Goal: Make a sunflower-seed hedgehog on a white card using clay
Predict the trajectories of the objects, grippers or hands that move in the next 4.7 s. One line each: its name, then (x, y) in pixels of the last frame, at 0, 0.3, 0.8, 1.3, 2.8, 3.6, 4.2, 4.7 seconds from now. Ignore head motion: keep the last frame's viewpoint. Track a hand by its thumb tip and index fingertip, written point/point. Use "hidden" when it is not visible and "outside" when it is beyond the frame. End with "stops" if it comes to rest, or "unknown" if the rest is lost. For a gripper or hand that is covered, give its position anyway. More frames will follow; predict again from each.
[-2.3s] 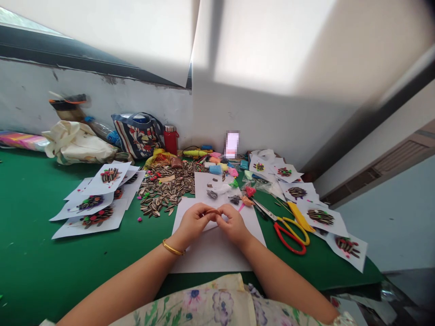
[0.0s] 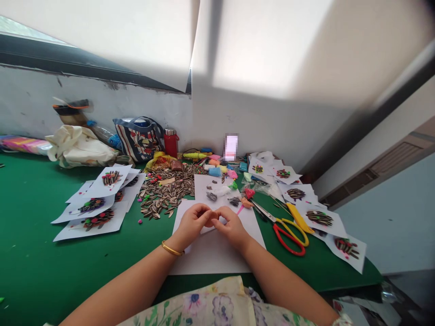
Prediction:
right hand: (212, 219)/(211, 221) (213, 216)/(213, 221) (216, 215)/(214, 219) (219, 212)/(214, 212) stops

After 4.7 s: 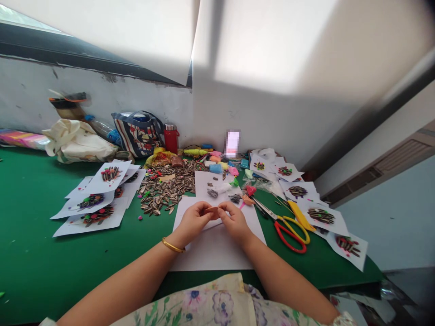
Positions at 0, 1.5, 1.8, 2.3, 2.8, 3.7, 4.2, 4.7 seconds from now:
left hand: (218, 213)/(213, 212) (215, 210)/(210, 202) (213, 208)/(209, 200) (213, 208)/(208, 198) (214, 210)/(211, 199) (215, 212)/(211, 198) (214, 211)/(211, 202) (212, 208)/(211, 207)
right hand: (219, 210)/(217, 211) (217, 212)/(216, 208) (217, 211)/(215, 211) (213, 215)/(216, 200) (211, 218)/(216, 196) (215, 213)/(219, 194) (219, 207)/(217, 206) (219, 208)/(217, 209)

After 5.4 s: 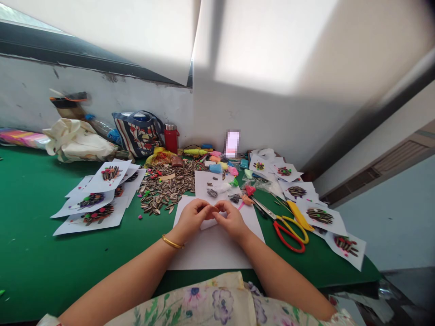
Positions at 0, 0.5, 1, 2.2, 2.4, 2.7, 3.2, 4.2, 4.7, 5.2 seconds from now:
left hand: (210, 206)/(211, 209) (212, 206)/(213, 208) (212, 208)/(213, 210) (205, 207)/(208, 197) (204, 208)/(209, 199) (206, 209)/(210, 201) (212, 223)/(214, 206) (210, 221)/(220, 209) stops
right hand: (214, 213)/(215, 210) (215, 212)/(214, 213) (217, 210)/(216, 212) (219, 208)/(216, 208) (218, 209)/(216, 209) (218, 209)/(216, 210) (221, 206)/(215, 205) (226, 210)/(217, 206) (225, 212)/(216, 205) (227, 211)/(217, 201)

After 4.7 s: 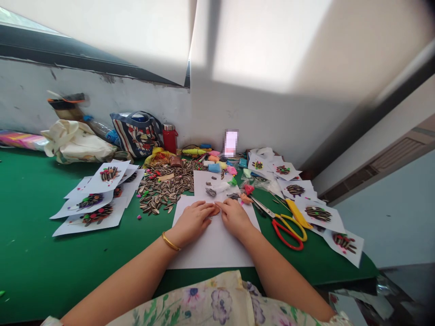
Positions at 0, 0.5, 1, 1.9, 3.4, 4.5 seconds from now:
left hand: (209, 221)/(218, 208) (208, 220)/(218, 209) (207, 217)/(211, 201) (207, 218)/(214, 203) stops
right hand: (224, 211)/(215, 204) (226, 210)/(216, 200) (225, 213)/(213, 203) (226, 211)/(216, 204) (227, 214)/(217, 211) (227, 219)/(216, 213)

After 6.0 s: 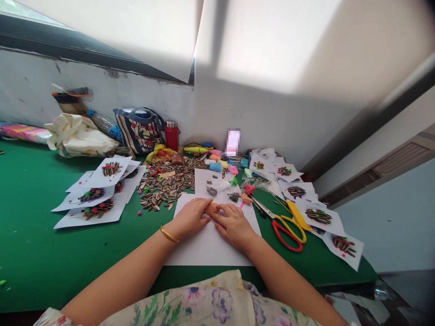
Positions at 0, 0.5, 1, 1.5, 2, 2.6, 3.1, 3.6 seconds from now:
right hand: (217, 224)/(209, 213) (216, 224)/(207, 212) (216, 223)/(207, 213) (226, 214)/(220, 198) (228, 217)/(222, 203) (230, 213)/(221, 202) (226, 221)/(213, 214) (216, 224)/(207, 213)

